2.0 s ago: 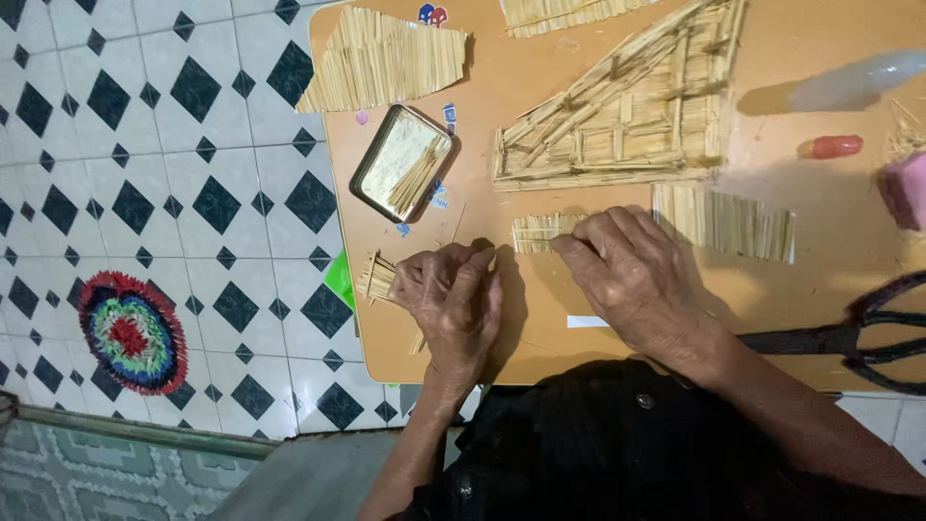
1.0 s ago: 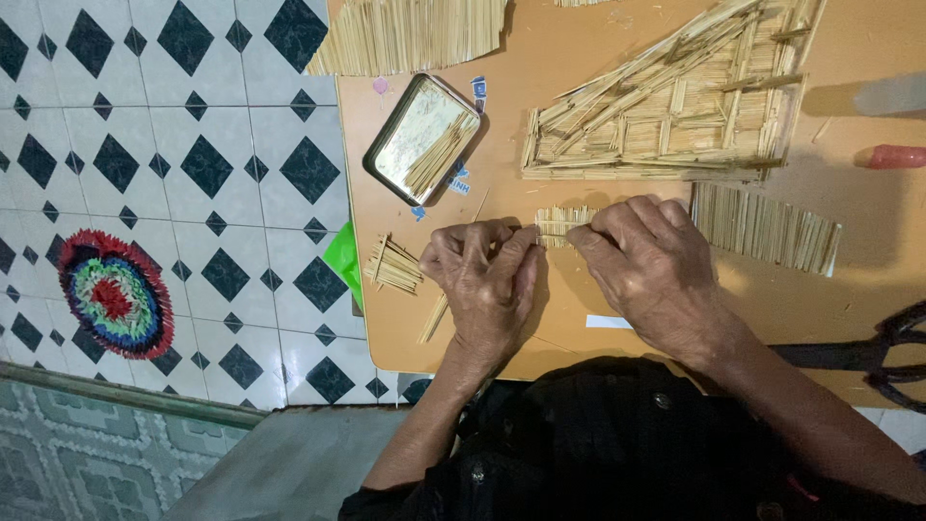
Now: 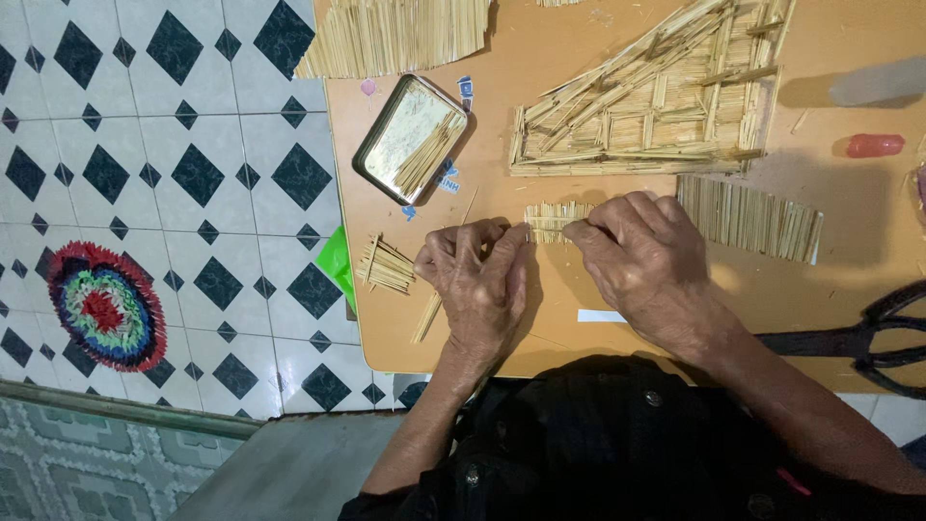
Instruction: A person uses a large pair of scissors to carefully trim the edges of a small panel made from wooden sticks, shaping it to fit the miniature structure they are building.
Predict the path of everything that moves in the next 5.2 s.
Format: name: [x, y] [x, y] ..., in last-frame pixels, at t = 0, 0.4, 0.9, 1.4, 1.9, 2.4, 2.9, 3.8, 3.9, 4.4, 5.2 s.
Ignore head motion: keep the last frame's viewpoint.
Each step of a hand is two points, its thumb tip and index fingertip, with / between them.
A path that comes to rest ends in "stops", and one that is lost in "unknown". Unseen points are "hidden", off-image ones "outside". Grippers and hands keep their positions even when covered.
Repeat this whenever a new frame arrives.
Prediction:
thin wooden toothpick: [551, 229] [564, 224] [570, 232] [582, 228] [598, 225] [593, 233] [596, 232] [606, 233] [608, 232] [624, 243] [624, 241]
left hand: [518, 247]/[526, 235] [519, 245]/[528, 230] [521, 238]/[532, 236] [523, 237]/[535, 238] [525, 235]/[535, 238] [524, 234]/[533, 238] [522, 235]/[532, 237] [519, 236]/[529, 229] [513, 241]/[529, 228] [557, 255]/[573, 232] [574, 252]/[589, 239]
right hand: [587, 232]/[582, 233] [600, 231]/[591, 226] [608, 241]/[599, 233] [617, 240]/[607, 236] [626, 240]/[615, 236] [627, 236]/[618, 239] [634, 236]/[625, 237] [646, 240]/[630, 235] [662, 234]/[635, 237] [674, 245]/[643, 251] [657, 243]/[645, 244]

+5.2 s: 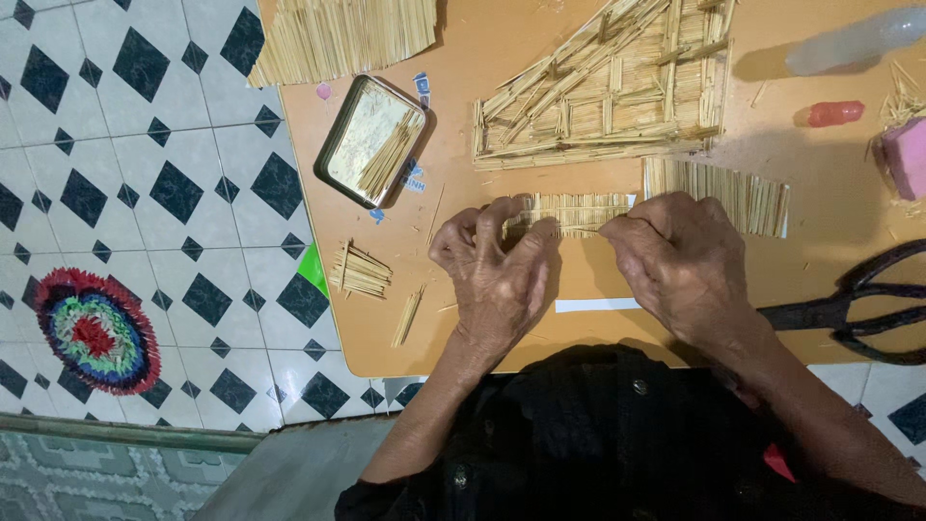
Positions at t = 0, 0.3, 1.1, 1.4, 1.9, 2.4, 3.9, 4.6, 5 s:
thin wooden toothpick: [586, 230] [587, 229] [585, 229] [580, 230] [572, 229] [630, 214] [644, 236] [534, 323] [476, 368]
left hand: [539, 245]/[552, 231] [535, 247]/[551, 236] [524, 252]/[536, 254] [523, 253]/[523, 270] [518, 255]/[519, 274] [513, 273]/[534, 269] [577, 336]/[597, 330] [529, 356]/[532, 347] [458, 376]/[458, 374]
right hand: [618, 230]/[607, 232] [621, 232]/[610, 233] [620, 233]/[611, 230] [609, 232]/[602, 232] [603, 226]/[594, 230] [669, 225]/[651, 218] [666, 242]/[658, 242] [539, 374]/[547, 376] [643, 330]/[645, 333]

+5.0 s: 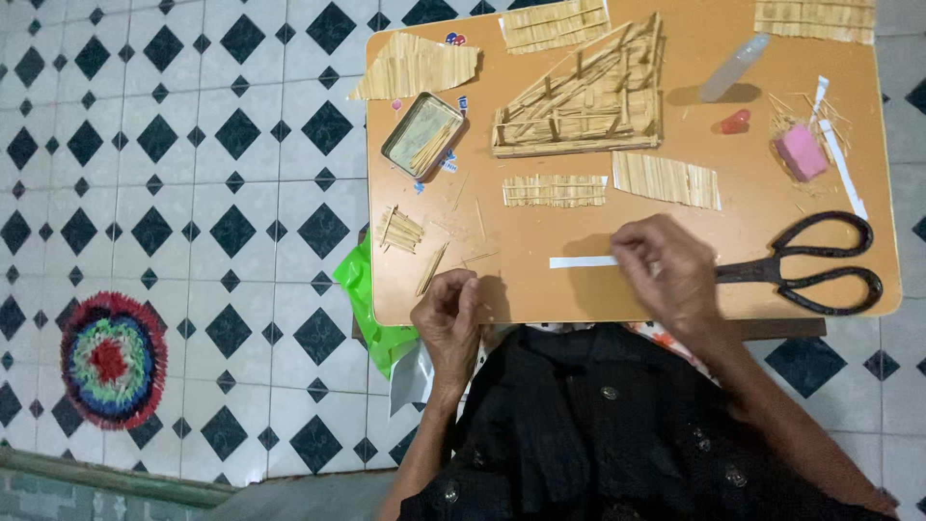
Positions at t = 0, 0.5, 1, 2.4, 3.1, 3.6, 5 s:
small red glue bottle: [735, 122] [735, 122] [733, 126] [583, 190] [584, 188] [585, 190] [528, 192]
thin wooden toothpick: [488, 274] [530, 254] [523, 241] [516, 238] stops
left hand: [473, 279]/[474, 279] [508, 258]/[505, 253] [498, 250]/[506, 247] [500, 250]/[501, 243] stops
right hand: [616, 247]/[616, 241] [826, 127]/[821, 112] [732, 124]/[739, 116] [577, 192]/[577, 185] [577, 190]/[577, 182] [581, 191]/[581, 184] [522, 189]/[523, 184]

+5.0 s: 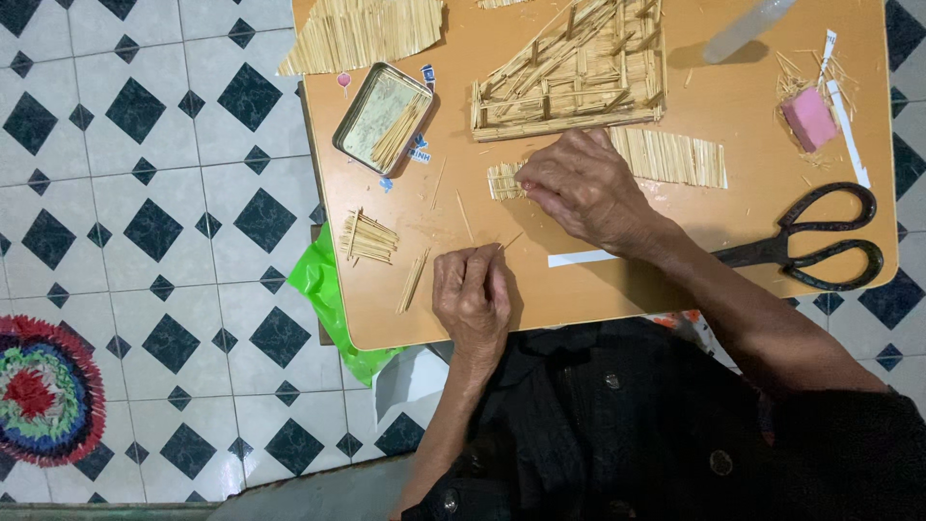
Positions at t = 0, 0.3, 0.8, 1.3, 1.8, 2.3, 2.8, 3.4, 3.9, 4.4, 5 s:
small red glue bottle: [525, 185] [532, 174] [515, 171] [526, 164] [612, 160] [592, 159] [600, 165] [625, 163] [635, 171] [648, 165] [639, 156]
left hand: [491, 253]/[496, 250] [491, 254]/[496, 249] [493, 252]/[497, 249] [491, 253]/[496, 250] [501, 255]/[503, 249] [502, 249]/[504, 247] [501, 247]/[503, 246] [507, 246]/[511, 242] [547, 235]/[548, 229] [569, 202]/[574, 186] [572, 194]/[570, 184]
right hand: [521, 186]/[522, 179] [531, 177]/[528, 169] [508, 171]/[505, 162] [525, 164]/[518, 158] [604, 159]/[604, 153] [586, 159]/[585, 153] [598, 168]/[597, 160] [620, 166]/[618, 154] [637, 176]/[636, 162] [641, 164]/[640, 157] [634, 157]/[633, 147]

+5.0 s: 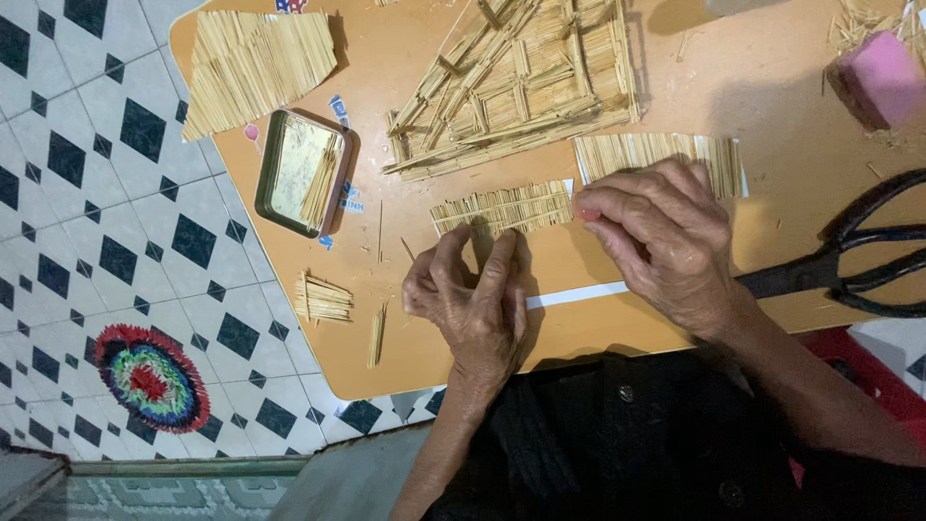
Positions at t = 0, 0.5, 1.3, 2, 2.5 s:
small red glue bottle: [587, 211] [576, 208] [578, 215] [561, 216] [570, 216]
left hand: [515, 255]/[513, 242] [516, 263]/[512, 240] [509, 264]/[508, 242] [511, 265]/[509, 236] [500, 267]/[501, 239]
right hand: [584, 210]/[577, 203] [572, 203]/[564, 199] [577, 213]/[567, 206] [560, 213]/[550, 205] [570, 216]/[560, 207]

